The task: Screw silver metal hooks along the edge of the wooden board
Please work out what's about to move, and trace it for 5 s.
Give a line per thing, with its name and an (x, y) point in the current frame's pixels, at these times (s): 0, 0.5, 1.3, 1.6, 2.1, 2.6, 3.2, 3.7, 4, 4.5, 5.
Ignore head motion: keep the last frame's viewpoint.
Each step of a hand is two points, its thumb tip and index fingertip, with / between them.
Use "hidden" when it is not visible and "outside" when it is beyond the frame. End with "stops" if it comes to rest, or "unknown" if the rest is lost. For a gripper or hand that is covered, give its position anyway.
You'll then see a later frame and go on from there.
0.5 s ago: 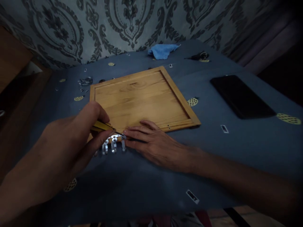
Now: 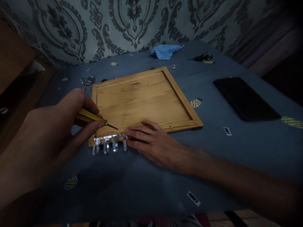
yellow and black screwdriver: hidden hidden (67, 99) (77, 110) (100, 106) (111, 111) stops
right hand: (136, 147)/(124, 144) (137, 149)/(125, 149) (141, 145)/(124, 148) (141, 146)/(123, 147) (139, 147)/(122, 147) (138, 149)/(124, 149) (137, 149)/(124, 149) (136, 152)/(125, 151) (139, 155)/(127, 149) (139, 148)/(125, 148) (139, 148)/(125, 148)

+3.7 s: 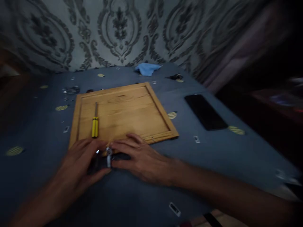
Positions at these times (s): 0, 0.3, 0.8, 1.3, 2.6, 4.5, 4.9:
right hand: (121, 165)/(110, 165) (124, 168)/(112, 163) (125, 160)/(110, 162) stops

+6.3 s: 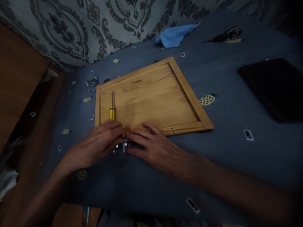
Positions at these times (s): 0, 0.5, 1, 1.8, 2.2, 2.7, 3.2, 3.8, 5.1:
yellow and black screwdriver: (113, 111) (113, 111) (113, 111) (113, 111) (113, 111) (113, 111) (113, 111) (113, 111) (89, 130)
left hand: (124, 137)/(125, 141) (122, 135)/(121, 136) (120, 151)/(121, 130) (123, 154)/(126, 140) (121, 153)/(126, 138) (120, 153)/(127, 141) (118, 149)/(122, 139) (107, 108)/(107, 111) (92, 129)/(91, 117)

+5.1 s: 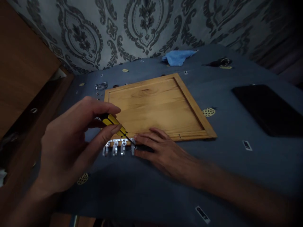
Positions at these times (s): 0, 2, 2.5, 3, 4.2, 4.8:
yellow and black screwdriver: (116, 124) hidden hidden (128, 128) (123, 131) (124, 131)

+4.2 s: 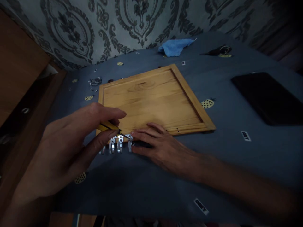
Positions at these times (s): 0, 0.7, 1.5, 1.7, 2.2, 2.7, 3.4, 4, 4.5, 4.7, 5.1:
yellow and black screwdriver: (111, 127) (112, 128) (115, 132) (114, 131) (115, 132) (116, 130) (114, 130) (114, 129) (111, 127) (112, 126) (109, 124)
left hand: (108, 131)/(124, 117) (110, 132)/(125, 119) (113, 134)/(130, 127) (112, 133)/(127, 122) (113, 135)/(130, 125) (117, 135)/(127, 120) (122, 135)/(124, 127) (122, 133)/(122, 128) (117, 131)/(122, 116) (122, 130)/(124, 117) (115, 130)/(117, 107)

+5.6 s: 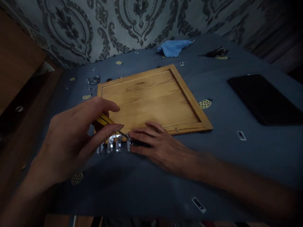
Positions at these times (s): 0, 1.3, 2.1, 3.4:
yellow and black screwdriver: (108, 122) (109, 124) (104, 121) (111, 129)
left hand: (118, 122)/(117, 112) (120, 130)/(117, 111) (105, 125)/(111, 109) (126, 135)/(116, 121)

